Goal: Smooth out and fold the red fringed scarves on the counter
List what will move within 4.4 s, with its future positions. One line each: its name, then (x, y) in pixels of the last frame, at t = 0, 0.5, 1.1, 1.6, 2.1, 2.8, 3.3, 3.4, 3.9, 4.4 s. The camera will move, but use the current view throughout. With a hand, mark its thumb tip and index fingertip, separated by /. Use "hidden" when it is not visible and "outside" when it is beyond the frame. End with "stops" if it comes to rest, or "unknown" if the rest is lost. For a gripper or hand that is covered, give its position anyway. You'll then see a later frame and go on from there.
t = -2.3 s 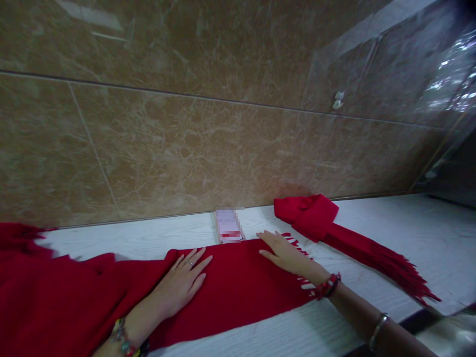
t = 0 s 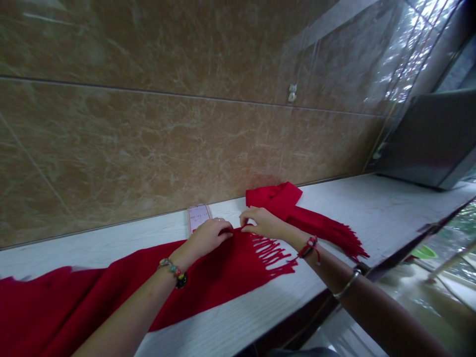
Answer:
red fringed scarf: (201, 283) (201, 282) (210, 274) (243, 245) (222, 229) (215, 235) (214, 238) (215, 237) (207, 239) (156, 273)
left hand: (231, 234)/(232, 235) (227, 231)/(230, 233) (241, 213)/(241, 218) (280, 182)/(279, 187) (261, 223)/(263, 208) (225, 252)/(237, 248) (210, 260)/(228, 254) (212, 259)/(227, 253) (218, 260)/(228, 256) (200, 274)/(202, 274)
right hand: (241, 230)/(240, 229) (236, 231)/(234, 230) (270, 208)/(268, 211) (309, 171)/(308, 176) unknown

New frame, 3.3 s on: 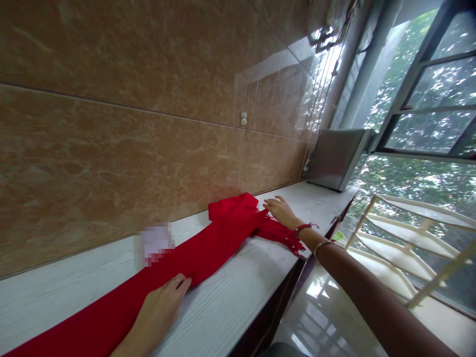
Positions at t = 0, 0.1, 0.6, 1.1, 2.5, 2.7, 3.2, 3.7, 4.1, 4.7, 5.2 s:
red fringed scarf: (175, 264) (175, 263) (165, 268) (89, 334) outside outside outside outside outside outside (93, 353)
left hand: (169, 293)/(191, 279) (172, 290)/(190, 278) (180, 290)/(191, 281) (156, 315)/(159, 313) (155, 308)/(158, 309) (156, 312)/(156, 315) (129, 282)/(135, 280) (129, 305)/(142, 295) (140, 309)/(147, 296) (132, 286)/(134, 289) (126, 284)/(121, 285)
right hand: (269, 210)/(263, 210) (274, 212)/(268, 213) (253, 236)/(238, 230) (188, 306)/(178, 294) (174, 298)/(170, 298) (175, 296)/(171, 299) (173, 309)/(171, 317) (173, 307)/(171, 313) (174, 314)/(176, 320) (177, 314)/(176, 320) (180, 313)/(179, 317)

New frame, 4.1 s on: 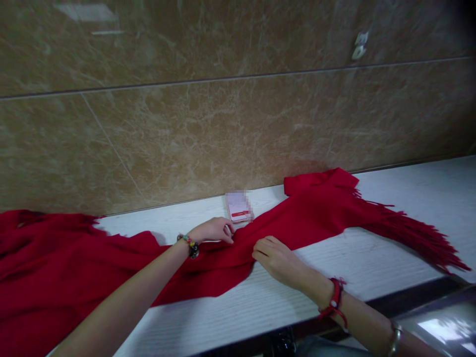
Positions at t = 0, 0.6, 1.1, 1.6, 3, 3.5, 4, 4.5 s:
red fringed scarf: (208, 266) (208, 265) (208, 255) (205, 256) (211, 241) (207, 244) stops
left hand: (231, 243)/(234, 237) (224, 226)/(225, 229) (220, 224)/(217, 224) (214, 229)/(208, 226) (213, 268)/(221, 271) (212, 275)/(216, 282) (218, 274)/(217, 279) (213, 275)/(217, 275)
right hand: (255, 257)/(256, 262) (257, 258)/(256, 262) (260, 259)/(258, 261) (260, 260)/(258, 263) (259, 265)/(253, 265) (257, 268)/(253, 269) (237, 274)/(237, 279) (238, 274)/(235, 276)

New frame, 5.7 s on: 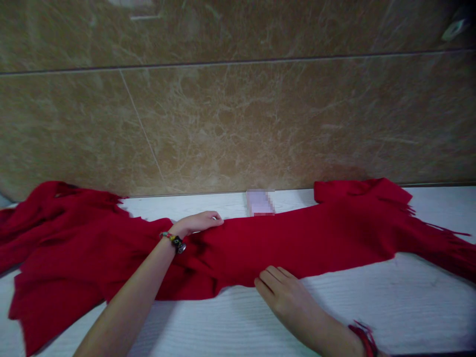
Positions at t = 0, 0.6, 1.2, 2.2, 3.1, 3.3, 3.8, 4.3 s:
red fringed scarf: (223, 252) (219, 255) (213, 258) (212, 256) (215, 248) (215, 249) (215, 250) (214, 256)
left hand: (224, 224)/(223, 226) (209, 228)/(210, 226) (198, 235)/(197, 237) (199, 231)/(202, 228) (199, 289)/(224, 286) (201, 287)/(211, 287) (150, 247)/(162, 247) (177, 285)/(186, 279)
right hand: (261, 284)/(258, 291) (263, 283)/(260, 291) (240, 287)/(231, 282) (232, 282)/(231, 294) (259, 287)/(245, 281) stops

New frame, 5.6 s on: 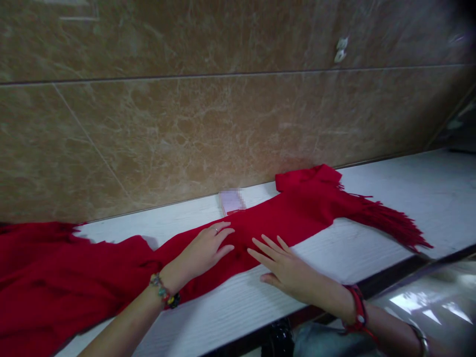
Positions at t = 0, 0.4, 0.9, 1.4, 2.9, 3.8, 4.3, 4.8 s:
red fringed scarf: (205, 263) (204, 243) (221, 242) (220, 239) (213, 245) (219, 252) (232, 249) (229, 248)
left hand: (231, 248)/(235, 233) (241, 262)/(242, 241) (235, 260)/(222, 234) (234, 260)/(216, 234) (223, 251)/(209, 231) (231, 225)/(232, 211) (259, 207)/(254, 205) (251, 207)/(246, 209)
right hand: (261, 277)/(248, 253) (268, 258)/(258, 236) (267, 245)/(258, 223) (302, 226)/(291, 212) (252, 249)/(240, 232) (285, 246)/(276, 244) (284, 248)/(280, 249) (285, 244)/(285, 247)

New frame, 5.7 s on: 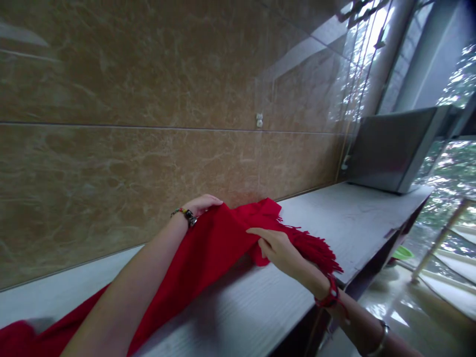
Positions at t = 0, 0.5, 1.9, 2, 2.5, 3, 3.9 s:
red fringed scarf: (190, 266) (235, 260) (167, 299) (162, 302) (143, 321) (152, 311) (154, 312)
left hand: (226, 205)/(223, 209) (262, 201)/(259, 202) (142, 336)/(152, 309) (133, 343)/(142, 315) outside/(111, 349) outside/(122, 340) outside/(138, 350)
right hand: (261, 240)/(245, 232) (295, 229)/(285, 225) (213, 299)/(204, 292) (213, 303)/(203, 296) (218, 302)/(207, 303) (226, 292)/(208, 291) (214, 309)/(214, 310)

